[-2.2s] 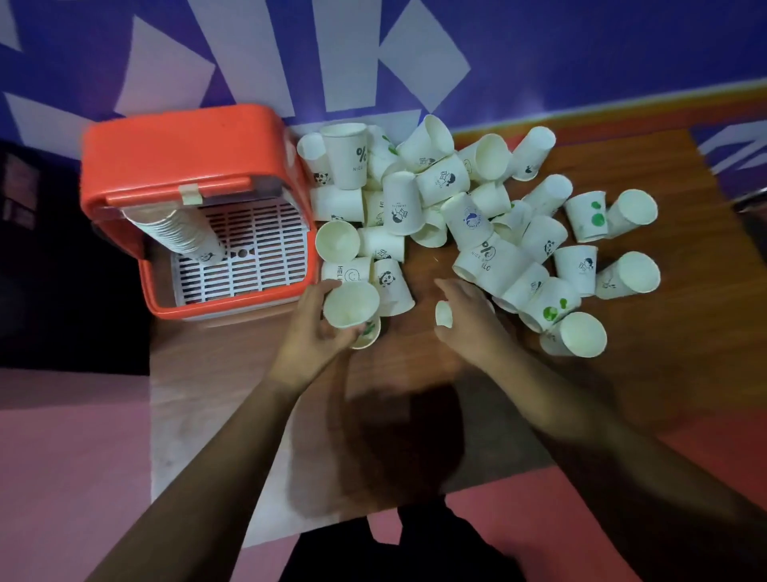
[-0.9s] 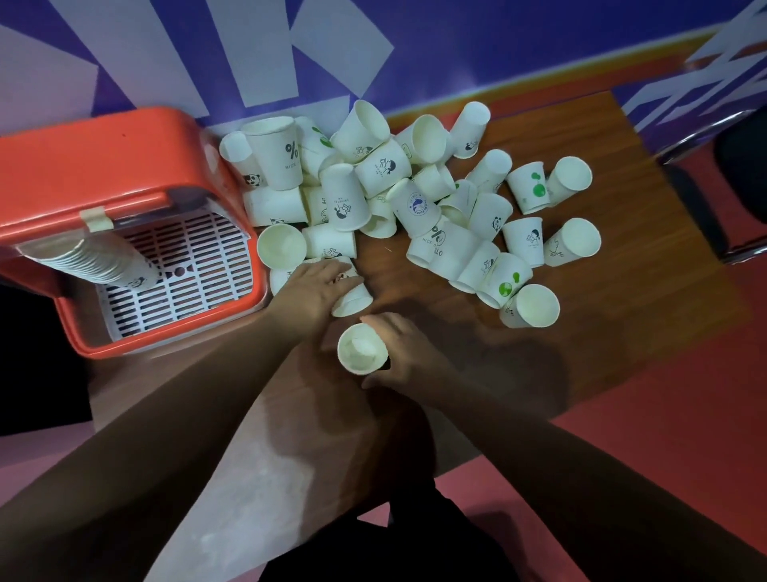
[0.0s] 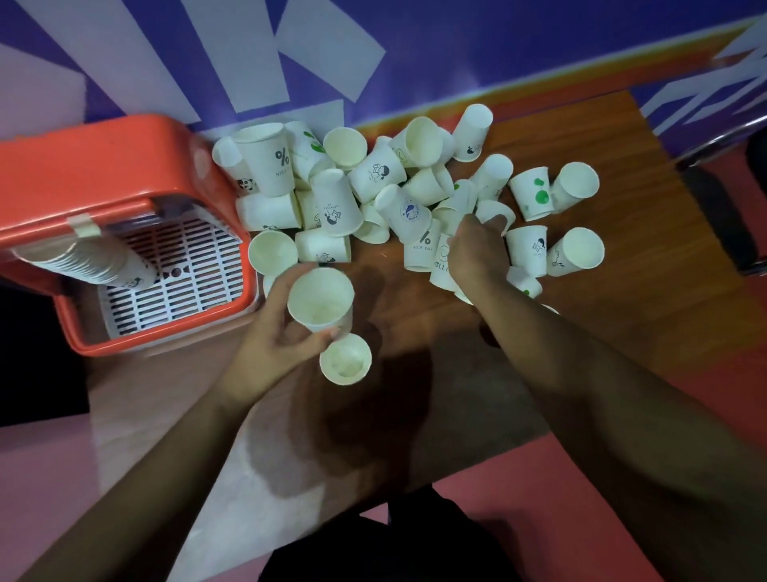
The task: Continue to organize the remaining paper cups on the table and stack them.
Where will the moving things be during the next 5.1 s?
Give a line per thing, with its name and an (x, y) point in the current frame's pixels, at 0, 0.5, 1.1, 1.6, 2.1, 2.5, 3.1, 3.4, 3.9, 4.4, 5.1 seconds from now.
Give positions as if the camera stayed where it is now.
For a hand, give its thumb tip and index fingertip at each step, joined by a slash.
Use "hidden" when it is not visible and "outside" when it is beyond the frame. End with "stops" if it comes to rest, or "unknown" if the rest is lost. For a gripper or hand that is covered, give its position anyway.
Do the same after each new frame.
paper cup with panda print: (321, 304) (342, 351) hidden hidden hidden hidden hidden hidden hidden hidden hidden
paper cup with smiley print: (447, 263) (407, 288) (341, 361) hidden hidden hidden hidden hidden hidden hidden hidden
paper cup with smiley print: (271, 286) (271, 286) (285, 298) (312, 295) (325, 297) (329, 374) hidden hidden hidden hidden hidden
white printed paper cup: (549, 310) (549, 310) (549, 310) (549, 310) (525, 319) (471, 324) (374, 338) (360, 344) hidden hidden hidden
white paper cup: (272, 253) (272, 253) (272, 253) (272, 253) (272, 253) (272, 253) (272, 253) (272, 253) (272, 253) (286, 273) (301, 307)
white printed paper cup: (468, 289) (468, 289) (468, 289) (468, 289) (468, 289) (468, 289) (468, 289) (468, 289) (468, 289) (458, 252) (453, 276)
left hand: (338, 338)/(318, 273) (351, 383)/(338, 321) (282, 319)/(279, 279) (308, 317)/(315, 271) (334, 312)/(323, 268) (344, 386)/(330, 330) (336, 402)/(331, 343) (325, 399)/(330, 357) (309, 336)/(312, 315) (275, 290)/(298, 264) (311, 338)/(284, 288)
right hand: (456, 241)/(467, 231) (423, 291)/(431, 297) (339, 389)/(344, 328) (419, 346)/(445, 318) (522, 347)/(531, 339) (481, 352)/(485, 350) (355, 383)/(363, 356) (343, 389)/(352, 345) (393, 328)/(408, 290) (428, 272)/(443, 247) (451, 275)/(458, 250)

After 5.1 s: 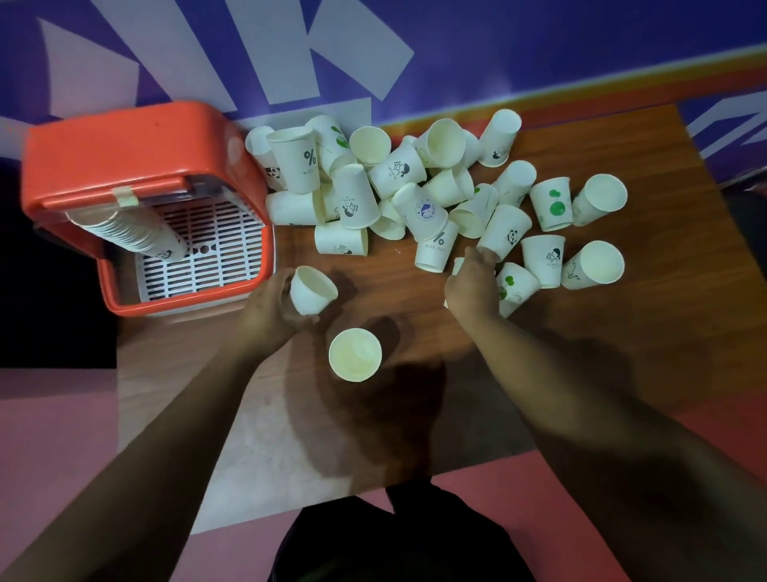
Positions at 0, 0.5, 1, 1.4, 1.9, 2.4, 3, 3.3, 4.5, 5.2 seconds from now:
stack of white paper cups: (355, 355) (355, 355) (351, 364) (357, 372) (361, 364) (361, 364) (361, 364) (361, 364) (359, 370) (360, 376)
white paper cup: (310, 292) (321, 355) hidden hidden hidden hidden hidden hidden hidden hidden
white printed paper cup: (459, 276) (465, 318) (393, 412) (341, 402) hidden hidden hidden hidden hidden hidden
paper cup with percent sign: (435, 248) (435, 248) (435, 248) (435, 248) (435, 248) (440, 245) (432, 265) (372, 268) hidden hidden
paper cup with green print: (515, 288) (515, 288) (515, 288) (515, 288) (515, 288) (502, 282) (485, 294) (455, 287) (354, 365) hidden
paper cup with blue print: (419, 211) (419, 211) (419, 211) (419, 211) (419, 211) (419, 211) (419, 211) (419, 211) (419, 211) (423, 236)
left hand: (317, 322)/(297, 272) (341, 362)/(301, 310) (360, 404)/(347, 337) (340, 370)/(343, 331) (346, 327)/(346, 307) (448, 256)/(422, 254) (447, 262)/(430, 272) (385, 285)/(361, 228) (357, 393)/(345, 335) (331, 261)/(322, 235)
right hand: (460, 276)/(470, 253) (448, 292)/(450, 287) (394, 346)/(411, 303) (350, 387)/(368, 321) (435, 330)/(451, 301) (497, 285)/(523, 265) (481, 279)/(508, 265) (450, 281)/(472, 251) (363, 369)/(363, 330) (414, 250)/(441, 236)

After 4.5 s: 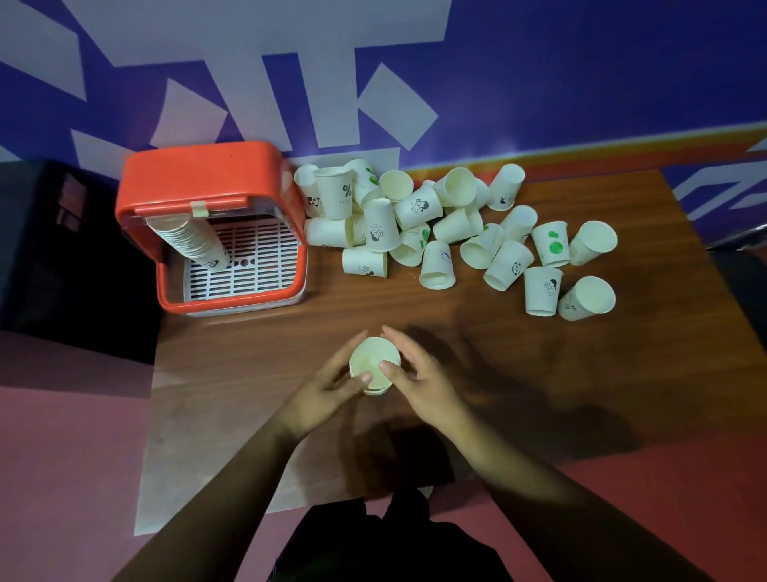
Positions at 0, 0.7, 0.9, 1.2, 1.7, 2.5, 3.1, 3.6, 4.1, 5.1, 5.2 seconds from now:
white printed paper cup: (366, 262) (366, 261) (376, 266) (375, 284) (370, 320) hidden hidden hidden hidden hidden hidden
paper cup with blue print: (437, 265) (436, 259) (437, 258) (437, 270) (439, 286) (392, 358) (369, 364) hidden hidden hidden hidden
paper cup with black cartoon print: (381, 224) (381, 224) (381, 224) (381, 224) (381, 224) (381, 224) (381, 224) (381, 224) (389, 248) (352, 285) (357, 300)
paper cup with green print: (411, 245) (411, 245) (411, 245) (411, 245) (411, 245) (411, 245) (411, 245) (411, 245) (418, 245) (423, 278) (426, 286)
left hand: (377, 382)/(368, 334) (357, 276)/(350, 254) (374, 273)/(369, 244) (377, 295)/(368, 261) (379, 345)/(370, 291) (347, 357)/(344, 328) (347, 361)/(352, 343) (351, 353)/(352, 342) (382, 270)/(383, 240) (361, 306)/(346, 260) (365, 327)/(343, 268)
right hand: (381, 365)/(383, 332) (429, 272)/(453, 262) (425, 262)/(452, 262) (430, 278)/(452, 271) (436, 293)/(454, 281) (394, 380)/(404, 331) (359, 384)/(366, 331) (369, 358)/(384, 317) (418, 255)/(425, 232) (417, 289)/(435, 273) (420, 294)/(437, 278)

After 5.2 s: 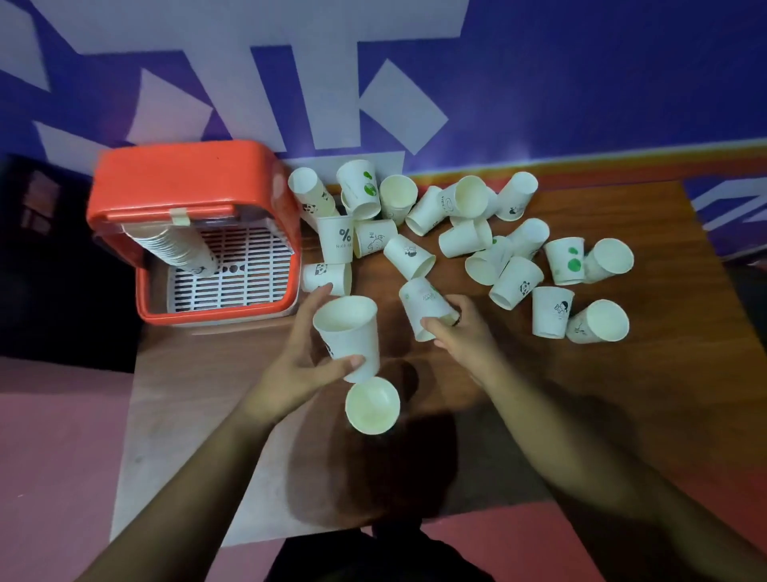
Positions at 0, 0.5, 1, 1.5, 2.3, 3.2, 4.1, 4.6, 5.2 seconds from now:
stack of white paper cups: (373, 406) (373, 418) (374, 429) (364, 423) (356, 391) (361, 397) (361, 397) (353, 404) (357, 395)
paper cup with black cartoon print: (350, 336) (371, 391) hidden hidden hidden hidden hidden hidden hidden
paper cup with green print: (427, 308) (405, 350) (376, 395) (385, 400) (360, 379) hidden hidden hidden hidden
paper cup with panda print: (326, 278) (326, 278) (326, 278) (326, 278) (326, 278) (343, 291) (347, 381) hidden hidden
paper cup with black cartoon print: (409, 257) (409, 257) (409, 257) (409, 257) (409, 257) (386, 280) (398, 328) (365, 386) hidden
left hand: (359, 361)/(337, 292) (385, 442)/(378, 373) (354, 429)/(359, 379) (337, 409)/(355, 385) (329, 365)/(346, 354) (341, 312)/(339, 268) (367, 412)/(332, 350) (328, 393)/(334, 363) (312, 335)/(319, 328)
right hand: (421, 319)/(439, 298) (423, 365)/(431, 330) (379, 426)/(375, 361) (379, 430)/(370, 365) (333, 403)/(363, 341) (383, 283)/(406, 272) (407, 332)/(423, 301) (367, 413)/(352, 347) (355, 337)/(360, 302)

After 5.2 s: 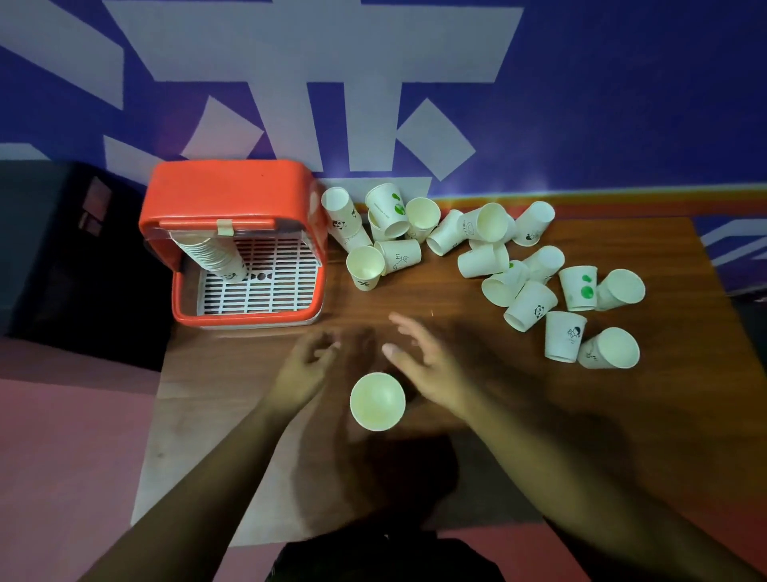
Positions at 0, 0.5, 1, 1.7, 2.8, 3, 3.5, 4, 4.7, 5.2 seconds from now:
paper cup with percent sign: (366, 266) (361, 262) (335, 286) (365, 387) hidden hidden hidden hidden hidden hidden
paper cup with line drawing: (399, 254) (399, 254) (388, 266) (424, 306) hidden hidden hidden hidden hidden hidden
paper cup with panda print: (342, 212) (342, 212) (342, 212) (342, 212) (342, 212) (342, 212) (342, 212) (350, 217) (359, 256) (302, 322)
paper cup with green print: (387, 210) (387, 210) (387, 210) (387, 210) (387, 210) (387, 210) (387, 210) (386, 204) (412, 249) (388, 375)
left hand: (339, 345)/(346, 339) (368, 283)/(360, 270) (330, 293)/(323, 290) (374, 419)/(363, 360) (363, 411)/(374, 395) (350, 384)/(352, 373) (361, 243)/(343, 206) (358, 235)/(343, 218) (361, 266)/(347, 245) (292, 363)/(284, 335)
right hand: (383, 350)/(387, 317) (423, 280)/(438, 264) (396, 281)/(391, 243) (416, 307)/(437, 274) (394, 456)/(383, 385) (406, 419)/(395, 361) (413, 249)/(423, 230) (381, 217)/(404, 216) (390, 281)/(429, 214) (382, 430)/(398, 352)

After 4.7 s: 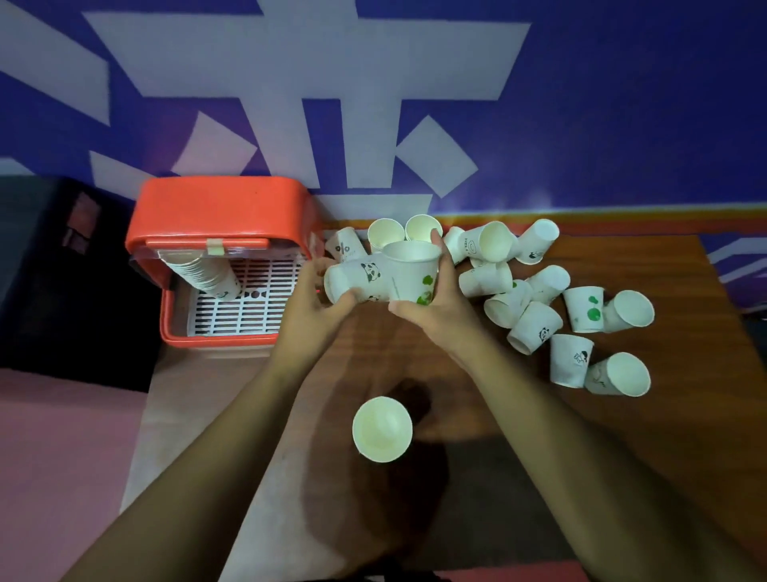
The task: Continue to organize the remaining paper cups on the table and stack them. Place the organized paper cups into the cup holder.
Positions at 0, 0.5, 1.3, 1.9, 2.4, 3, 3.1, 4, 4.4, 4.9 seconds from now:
stack of white paper cups: (382, 428) (382, 428) (382, 428) (382, 428) (381, 418) (317, 366) (287, 339) (280, 292) (279, 294) (265, 292)
paper cup with panda print: (356, 278) (294, 351) (346, 380) (387, 390) (384, 423) hidden hidden hidden hidden hidden
paper cup with green print: (411, 272) (386, 412) (391, 431) hidden hidden hidden hidden hidden hidden hidden
left hand: (357, 290)/(343, 268) (281, 398)/(273, 365) (346, 435)/(349, 399) (386, 442)/(371, 391) (365, 431)/(373, 407) (286, 405)/(293, 370) (267, 390)/(254, 344) (234, 309)/(240, 282) (232, 313)/(238, 286) (220, 300)/(223, 268)
right hand: (388, 307)/(429, 236) (377, 473)/(395, 383) (388, 459)/(394, 401) (397, 422)/(402, 351) (388, 476)/(393, 389) (315, 414)/(324, 361) (281, 390)/(295, 336) (243, 317)/(262, 281) (243, 321)/(260, 288) (227, 312)/(246, 268)

